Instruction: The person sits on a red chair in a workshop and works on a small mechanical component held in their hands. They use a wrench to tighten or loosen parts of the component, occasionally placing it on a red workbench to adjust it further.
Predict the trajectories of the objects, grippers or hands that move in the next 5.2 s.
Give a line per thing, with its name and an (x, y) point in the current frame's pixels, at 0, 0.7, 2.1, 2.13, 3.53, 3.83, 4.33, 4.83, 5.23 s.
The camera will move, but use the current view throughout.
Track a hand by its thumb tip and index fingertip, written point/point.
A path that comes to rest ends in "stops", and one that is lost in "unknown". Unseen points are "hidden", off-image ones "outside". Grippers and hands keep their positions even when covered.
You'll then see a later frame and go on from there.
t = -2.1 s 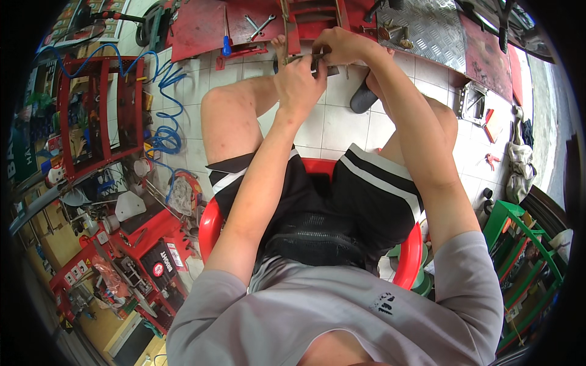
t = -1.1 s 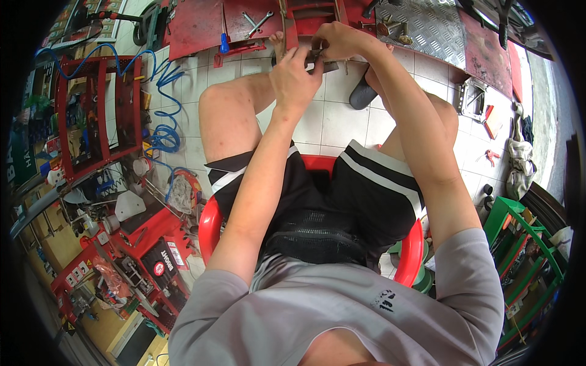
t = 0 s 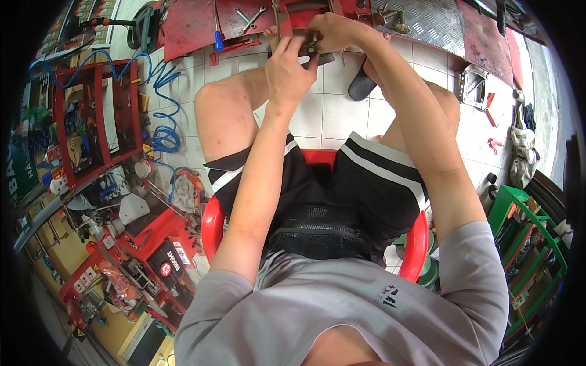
metal rack frame with side arms and crossbar: (324, 59) (323, 60) (322, 59) (322, 58) (312, 61) (306, 64) (272, 65) (304, 67) (311, 68)
small flat metal bracket: (308, 51) (308, 51) hidden hidden (300, 50) (288, 52) (293, 52) (299, 51) (303, 51)
small silver bolt with nut: (311, 48) (310, 48) (308, 50) (309, 49) (286, 39) outside (362, 14) stops
left hand: (314, 53)/(306, 47) (313, 52)/(305, 46) (312, 52)/(305, 46) (312, 52)/(305, 46) (291, 45)/(285, 38) (311, 6)/outside (356, 14)/(357, 9) (300, 43)/(299, 31) (295, 56)/(294, 42)
right hand: (316, 47)/(309, 37) (317, 47)/(308, 38) (314, 48)/(308, 37) (314, 49)/(307, 38) (308, 50)/(308, 43) (302, 57)/(301, 52) (284, 63)/(280, 52) (305, 64)/(298, 54) (315, 51)/(306, 51)

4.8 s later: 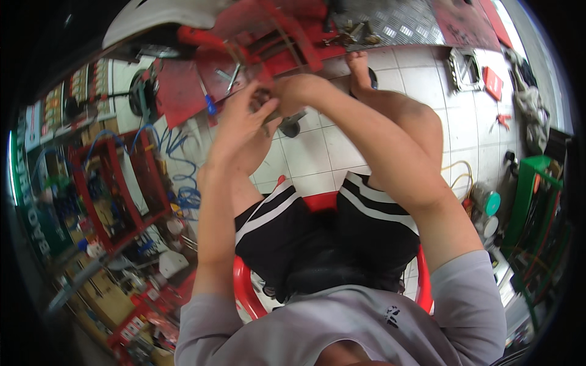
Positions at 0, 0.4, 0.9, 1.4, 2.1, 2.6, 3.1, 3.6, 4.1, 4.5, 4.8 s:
metal rack frame with side arms and crossbar: (289, 120) (295, 120) (287, 112) (276, 113) (278, 114) (296, 101) (305, 101) (313, 95) (314, 96) (309, 95) (282, 107)
small flat metal bracket: (280, 107) (284, 106) (282, 104) (196, 83) (231, 68) stops
left hand: (274, 103)/(271, 89) (277, 114)/(271, 100) (267, 103)/(270, 94) (192, 84)/(194, 81) (255, 136)/(255, 140) (273, 86)/(275, 84) (287, 88)/(286, 90) (295, 90)/(292, 91) (293, 100)/(298, 99) (291, 97)/(297, 94) (254, 107)/(255, 101)
right hand: (288, 118)/(281, 107) (293, 103)/(286, 103) (284, 99)/(294, 101) (279, 105)/(293, 103) (283, 105)/(293, 102) (295, 55)/(303, 53) (351, 96)/(351, 92) (354, 84)/(357, 73) (315, 51)/(320, 51) (306, 70)/(312, 68) (286, 94)/(282, 84)

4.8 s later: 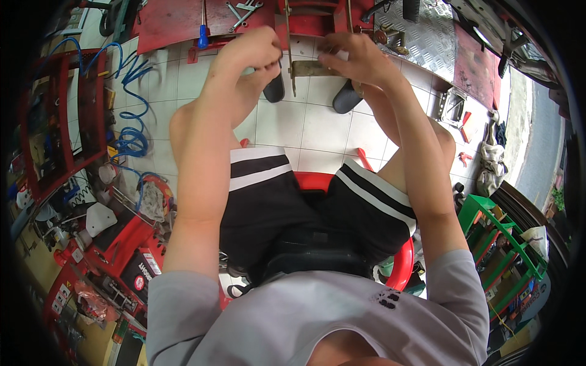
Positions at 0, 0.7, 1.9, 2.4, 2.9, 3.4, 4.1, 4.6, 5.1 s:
metal rack frame with side arms and crossbar: (311, 69) (298, 74) (306, 77) stops
left hand: (273, 55)/(278, 49) (277, 73)/(279, 75) (289, 76)/(285, 78) (291, 76)/(291, 70) (288, 73)/(290, 70) (283, 77)/(285, 77) (285, 75)/(291, 77) (284, 69)/(285, 78) (293, 65)/(285, 76)
right hand: (326, 59)/(323, 46) (307, 78)/(306, 74) (307, 72)/(304, 63) (306, 74)/(305, 67) (305, 74)/(302, 68) (308, 72)/(304, 65) (304, 73)/(304, 68) stops

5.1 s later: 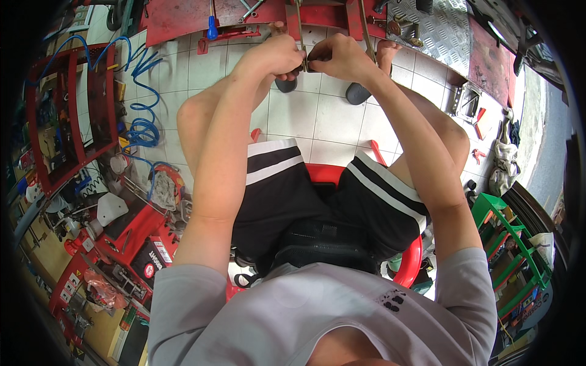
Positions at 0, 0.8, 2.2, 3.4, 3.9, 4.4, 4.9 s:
left hand: (304, 55)/(295, 67) (304, 55)/(295, 63) (303, 56)/(296, 64) (293, 65)/(293, 68) (294, 63)/(295, 67) stops

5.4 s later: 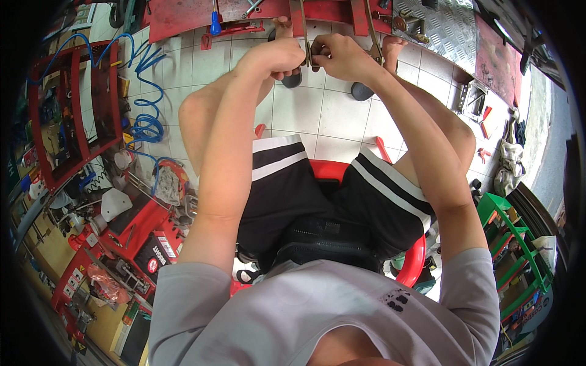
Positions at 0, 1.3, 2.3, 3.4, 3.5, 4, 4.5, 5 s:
metal rack frame with side arms and crossbar: (315, 62) (320, 63) (327, 52) (338, 12) (331, 11) (349, 18) (363, 61) (371, 62)
short metal bolt with nut: (309, 59) hidden (318, 53) (385, 17) stops
left hand: (291, 65)/(296, 64) (293, 26)/(292, 26) (308, 29)/(298, 35) (335, 11)/(330, 2) (331, 11)/(325, 2) (327, 8)/(319, 4) (345, 33)/(342, 27) (367, 62)/(365, 61)
right hand: (318, 57)/(317, 54) (324, 61)/(326, 62) (324, 53)/(327, 48) (402, 19)/(394, 19) (399, 20)/(392, 19) (354, 25)/(359, 20) (373, 49)/(372, 51) (375, 52)/(375, 59)

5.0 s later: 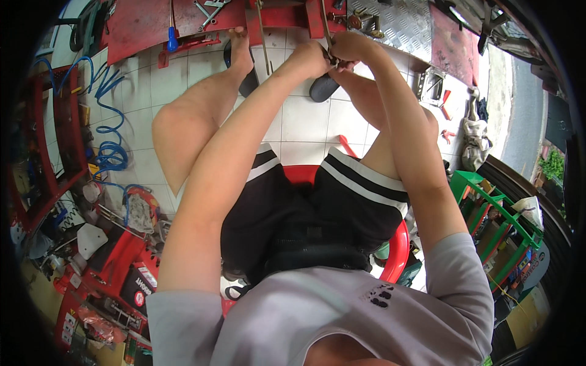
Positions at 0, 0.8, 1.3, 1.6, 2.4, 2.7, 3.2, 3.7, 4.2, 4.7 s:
metal rack frame with side arms and crossbar: (328, 62) (277, 72) (276, 73) (308, 59) (317, 64) stops
left hand: (324, 63)/(322, 62) (323, 62)/(320, 59) (323, 56)/(317, 57) (320, 58)/(316, 58) (324, 60)/(318, 60) (323, 60)/(317, 60) (315, 54)/(315, 58) (317, 56)/(316, 58) stops
right hand: (332, 52)/(332, 58) (316, 39)/(319, 54) (319, 47)/(322, 53) (319, 46)/(324, 51) (321, 51)/(322, 45) (327, 49)/(327, 42) (326, 48)/(325, 45) stops

